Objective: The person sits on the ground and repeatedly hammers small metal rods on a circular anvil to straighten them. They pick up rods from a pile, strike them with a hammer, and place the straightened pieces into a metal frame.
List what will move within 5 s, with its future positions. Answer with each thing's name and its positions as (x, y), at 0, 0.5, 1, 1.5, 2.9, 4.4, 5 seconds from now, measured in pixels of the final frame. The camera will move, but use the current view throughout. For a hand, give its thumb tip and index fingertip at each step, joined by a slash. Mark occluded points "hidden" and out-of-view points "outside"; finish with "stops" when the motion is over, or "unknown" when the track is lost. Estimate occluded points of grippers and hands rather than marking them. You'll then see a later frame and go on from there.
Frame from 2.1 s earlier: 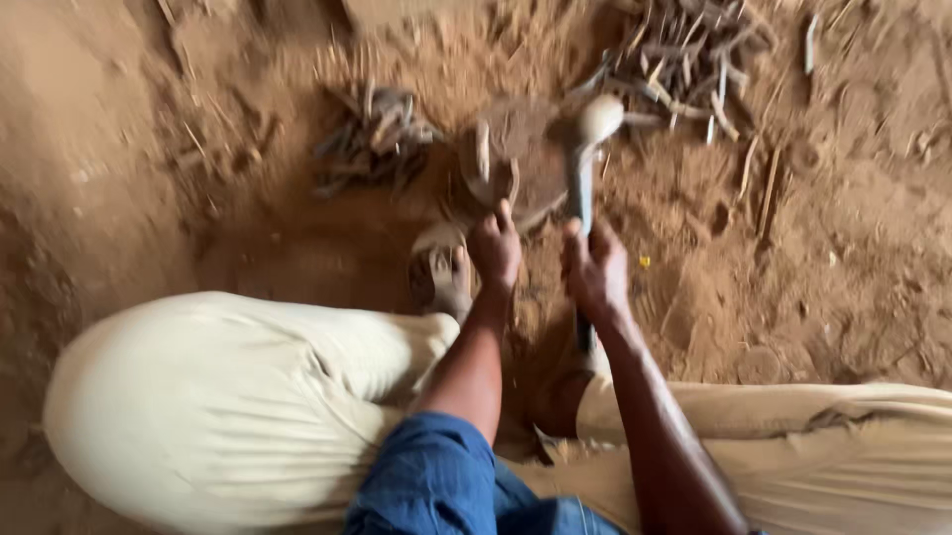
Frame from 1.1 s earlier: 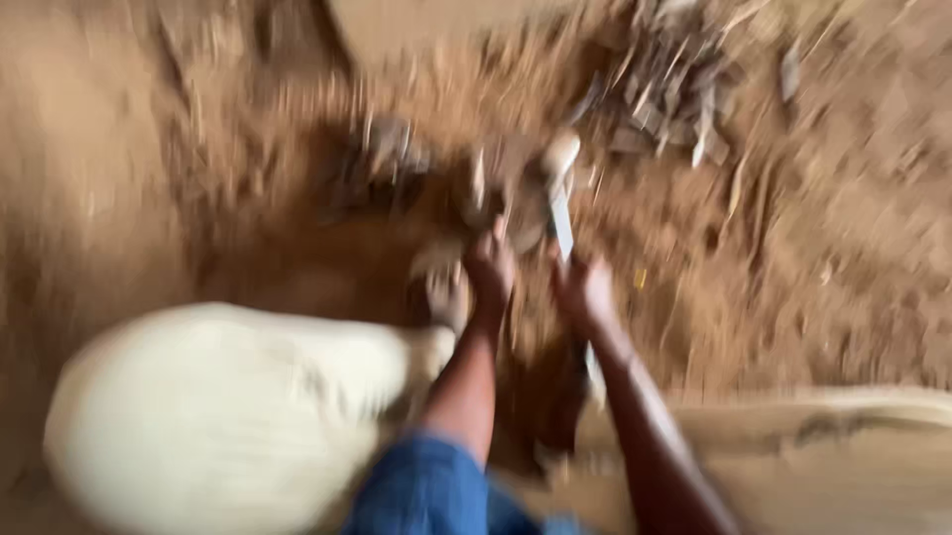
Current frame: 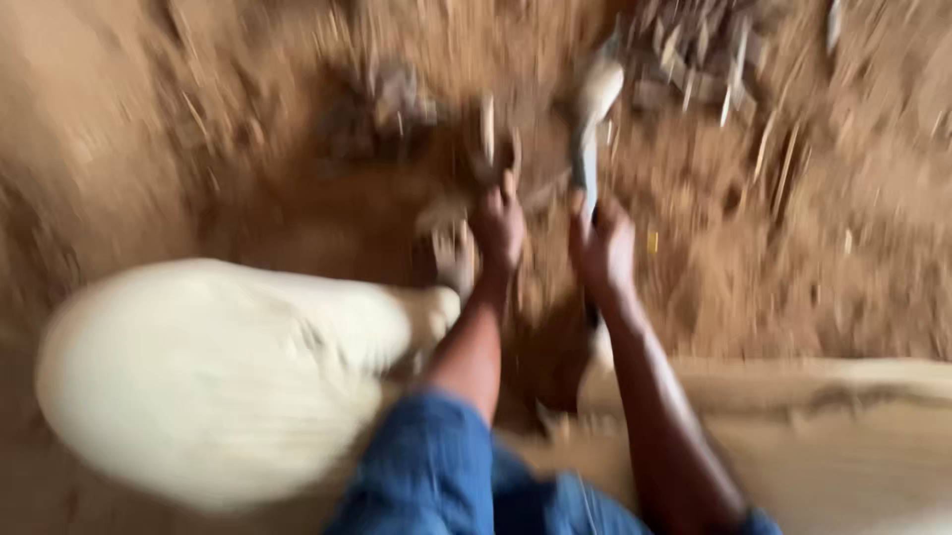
ball-peen hammer: (586, 168) (570, 192) (617, 167) (563, 196) (575, 206) (556, 178) (583, 174)
short bent metal rod: (515, 155) (511, 152) (516, 167) (517, 165) (489, 122) (501, 138) (502, 138)
left hand: (508, 173)/(508, 192) (509, 165)/(512, 190) (506, 189)/(510, 214) (509, 185)/(513, 207) (471, 107)/(460, 118) (483, 116)/(466, 134) (486, 116)/(468, 131)
right hand: (570, 202)/(578, 207) (557, 219)/(568, 221) (596, 200)/(591, 208) (555, 216)/(570, 236) (568, 220)/(562, 241) (541, 197)/(538, 216) (558, 193)/(553, 200)

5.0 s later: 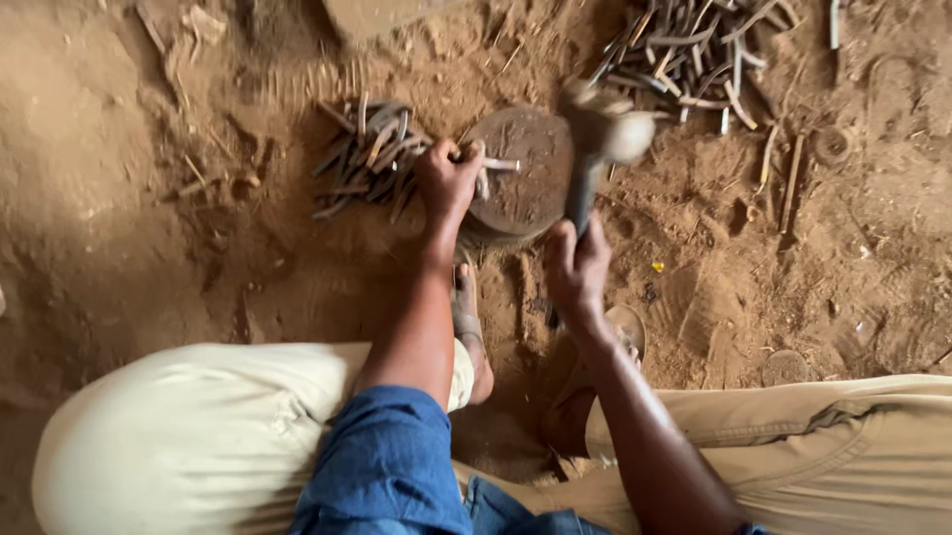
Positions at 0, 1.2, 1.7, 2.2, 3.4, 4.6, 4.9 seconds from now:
ball-peen hammer: (580, 201) (540, 235) (515, 281) hidden (588, 205) (607, 194) (585, 210)
short bent metal rod: hidden outside outside outside (527, 212) (524, 208) (513, 194)
left hand: (479, 143)/(461, 159) (387, 92)/(362, 81) outside outside (512, 215)/(510, 226) (513, 213)/(501, 220) (492, 182)/(493, 192)
right hand: (555, 222)/(551, 228) (532, 247)/(538, 265) (508, 275)/(521, 276) unknown

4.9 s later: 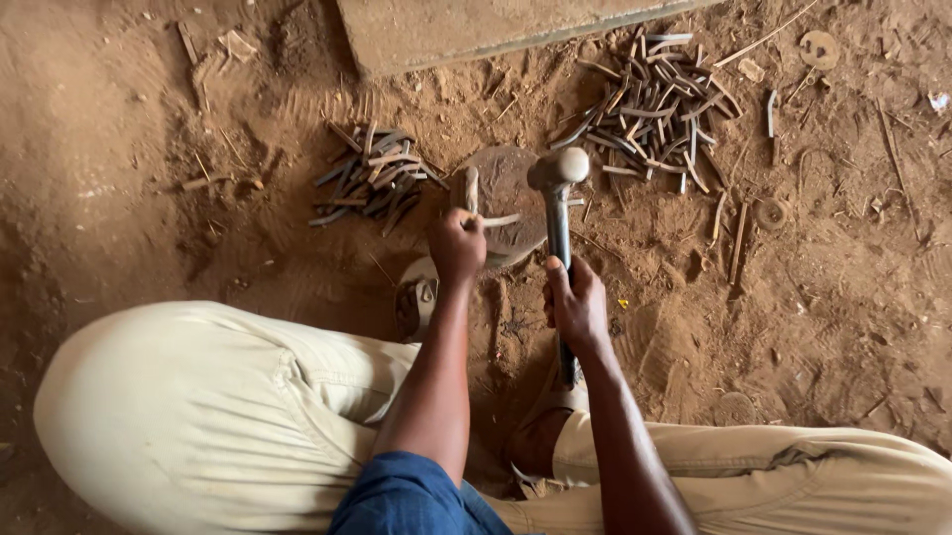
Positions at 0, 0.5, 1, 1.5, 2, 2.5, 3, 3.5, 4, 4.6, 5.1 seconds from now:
ball-peen hammer: (559, 242) (543, 237) (527, 247) (543, 228) (599, 211) (600, 209) (541, 240) (532, 257) (524, 266) (492, 318) (500, 290)
short bent metal rod: (497, 221) (488, 190) (491, 195) (486, 188) (487, 190) (487, 194) (486, 192) (440, 168) hidden hidden hidden
left hand: (477, 215)/(478, 224) (465, 175)/(455, 186) (473, 177)/(456, 200) (465, 177)/(457, 191) (474, 177)/(456, 189) (474, 176)/(455, 187) (470, 178)/(451, 181) (415, 164)/(413, 186) (382, 152)/(369, 158) (428, 31)/(419, 4) (424, 22)/(423, 21)
right hand: (552, 259)/(549, 271) (535, 256)/(531, 274) (523, 261)/(520, 275) (529, 251)/(527, 258) (576, 239)/(564, 238) (586, 223)/(580, 245) (531, 248)/(529, 269) (525, 260)/(523, 283) (516, 267)/(518, 289) (486, 330)/(497, 327) unknown

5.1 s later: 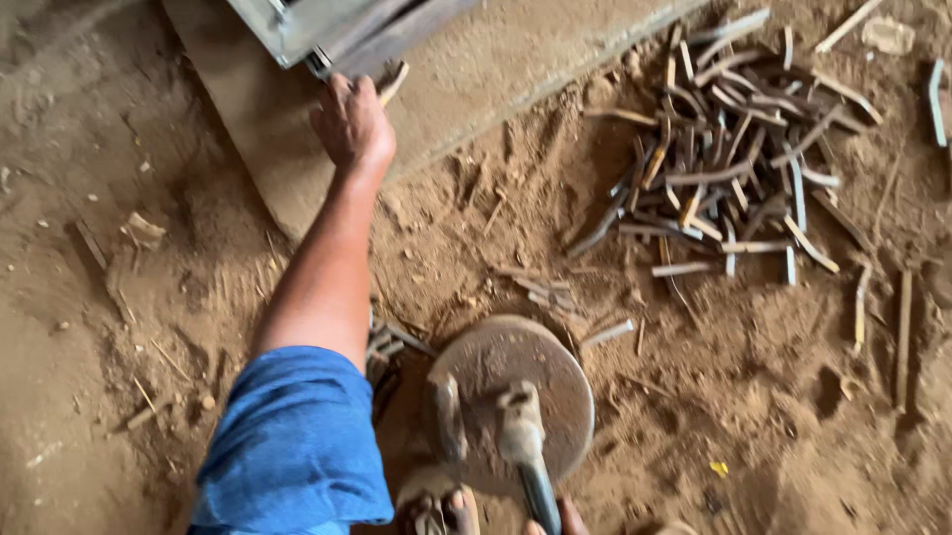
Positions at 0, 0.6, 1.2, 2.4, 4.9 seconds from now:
ball-peen hammer: (542, 459) (543, 448) (571, 511) (558, 463) (555, 466)
short bent metal rod: (393, 85) (386, 355) (468, 407) (475, 419) hidden
left hand: (368, 100)/(367, 97) (388, 309)/(387, 298) (448, 342)/(446, 338) (457, 352)/(455, 348) (781, 372)/(771, 258)

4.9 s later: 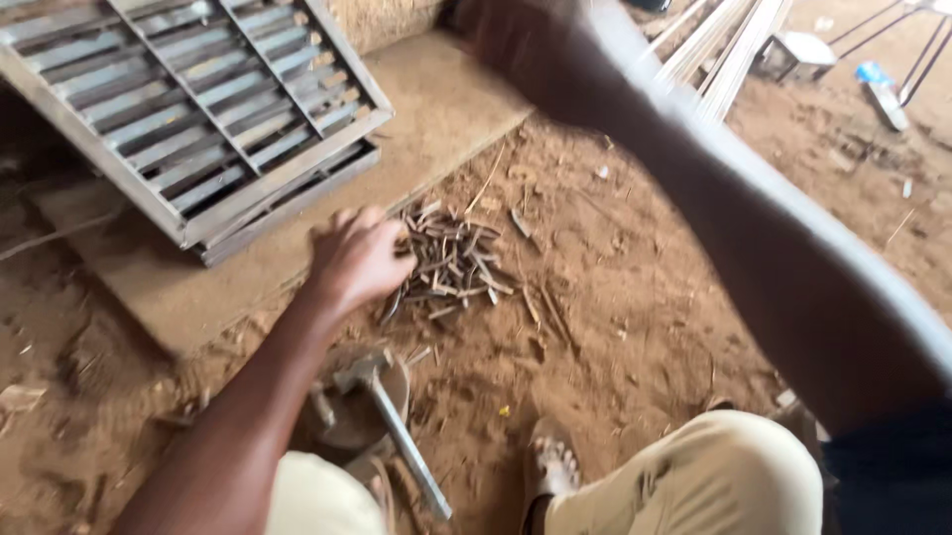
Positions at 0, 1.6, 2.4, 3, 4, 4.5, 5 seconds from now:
ball-peen hammer: (396, 427) (396, 427) (396, 427) (396, 427) (390, 417) (393, 403) (397, 385)
short bent metal rod: hidden (374, 262) (312, 308) (272, 318) (329, 395) stops
left hand: (410, 262)/(400, 239) (284, 307)/(259, 272) (284, 321)/(278, 320) (249, 329)/(246, 326) (318, 399)/(312, 403) (312, 390)/(307, 392) (307, 382)/(308, 386)
right hand: (451, 51)/(453, 28) (389, 278)/(392, 274) unknown

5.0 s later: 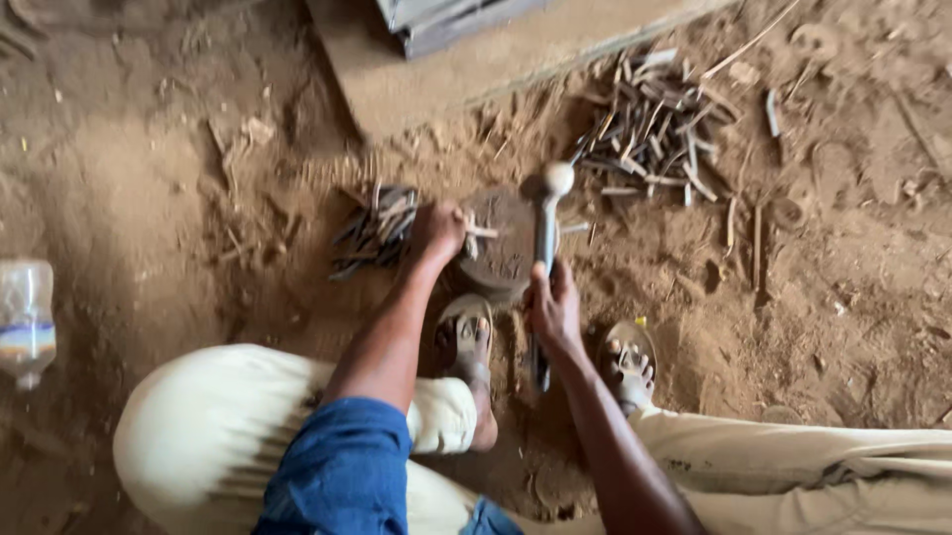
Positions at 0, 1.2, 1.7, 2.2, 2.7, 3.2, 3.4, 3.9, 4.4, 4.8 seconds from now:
ball-peen hammer: (544, 253) (596, 237) (561, 243) (556, 261) (539, 277) (540, 286) (542, 286) (539, 285) (539, 284) (543, 276)
short bent metal rod: (479, 232) (481, 236) (478, 235) (476, 237) (469, 234) (469, 231) (469, 231) (465, 232) (458, 250) (506, 270)
left hand: (460, 211)/(460, 216) (468, 223)/(457, 231) (465, 222)/(456, 226) (463, 219)/(456, 228) (456, 214)/(450, 219) (455, 223)/(448, 241) (455, 228)/(451, 241) (448, 230)/(451, 253) (464, 260)/(474, 278) (495, 281)/(501, 297)
right hand: (537, 271)/(536, 271) (574, 272)/(568, 272) (551, 270)/(549, 278) (548, 275)/(546, 282) (525, 284)/(528, 299) (532, 289)/(534, 304) (533, 288)/(533, 305) (530, 286)/(530, 304) (533, 287)/(532, 300) (538, 281)/(537, 298)

